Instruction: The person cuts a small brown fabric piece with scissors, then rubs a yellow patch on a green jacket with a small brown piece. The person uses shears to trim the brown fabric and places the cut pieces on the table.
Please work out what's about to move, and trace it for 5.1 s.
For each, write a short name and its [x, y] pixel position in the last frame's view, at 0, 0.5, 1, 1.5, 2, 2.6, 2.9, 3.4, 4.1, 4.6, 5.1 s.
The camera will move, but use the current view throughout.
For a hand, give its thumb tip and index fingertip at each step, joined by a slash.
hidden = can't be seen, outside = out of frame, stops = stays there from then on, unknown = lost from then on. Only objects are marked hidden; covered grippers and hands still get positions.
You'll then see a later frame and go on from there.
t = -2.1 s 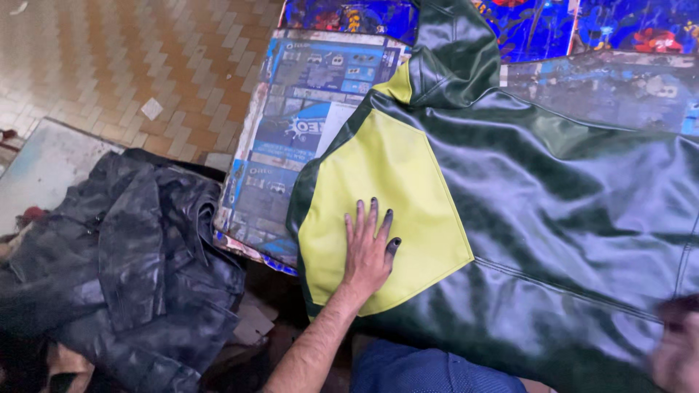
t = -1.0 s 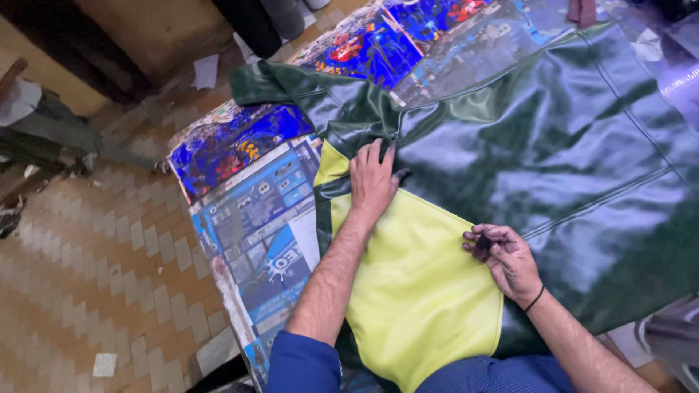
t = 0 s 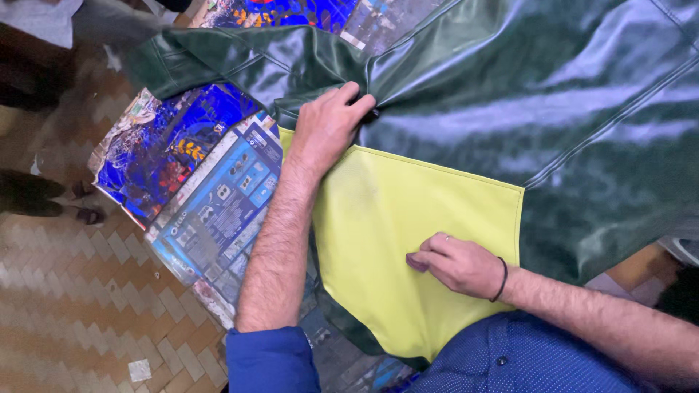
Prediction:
green leather jacket with yellow patch: [481, 147] [477, 145] [477, 140] [478, 140] [479, 137] stops
small brown fabric piece: [417, 261] [412, 185] [397, 172] [378, 159] [407, 170] [408, 165] [429, 169] [393, 157] [421, 160] [432, 168] [432, 233]
left hand: [356, 117]/[366, 104] [367, 116]/[370, 102] [368, 113]/[371, 102] [370, 113]/[370, 102] [371, 112]/[371, 97] stops
right hand: [431, 247]/[417, 238] [413, 214]/[406, 209] [400, 204]/[387, 193] [386, 179]/[376, 174] [409, 177]/[405, 166] [416, 169]/[415, 158] [425, 171]/[425, 161] [397, 162]/[393, 150] [425, 169]/[420, 156] [448, 180]/[440, 168] [449, 225]/[437, 215]

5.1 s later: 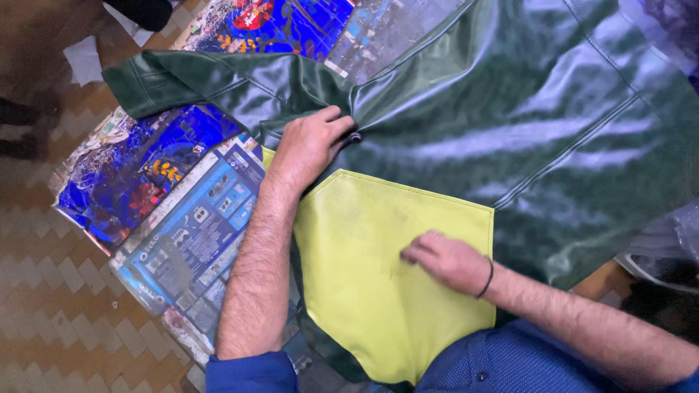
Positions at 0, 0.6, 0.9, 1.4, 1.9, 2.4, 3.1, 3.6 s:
small brown fabric piece: [408, 255] [430, 284] [408, 271] [411, 250] [423, 191] [373, 248] [368, 234] [358, 263]
left hand: [354, 139]/[348, 126] [355, 141]/[347, 129] [351, 141]/[346, 129] [349, 141]/[344, 130] [319, 169]/[314, 146] [287, 160]/[281, 146] [288, 185]/[274, 172] [290, 183]/[274, 166]
right hand: [424, 247]/[412, 238] [446, 273]/[429, 259] [422, 259]/[410, 249] [420, 258]/[408, 248] [425, 220]/[417, 209] [393, 262]/[375, 257] [388, 265]/[371, 259] [378, 263]/[359, 258]

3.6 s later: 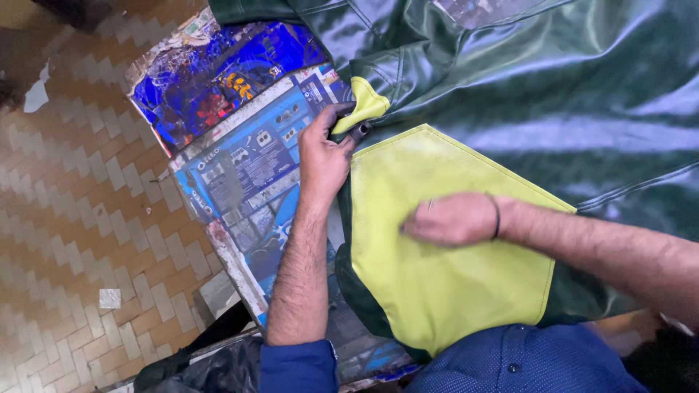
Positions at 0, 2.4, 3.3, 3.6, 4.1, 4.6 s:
green leather jacket with yellow patch: [544, 147] [527, 138] stops
small brown fabric piece: [408, 227] outside outside outside outside hidden
left hand: [366, 127]/[355, 104] [447, 252]/[407, 244] [431, 249]/[397, 248] [443, 240]/[409, 233] [455, 223]/[421, 207] [433, 234]/[416, 221]
right hand: [430, 233]/[411, 222] outside outside outside outside outside

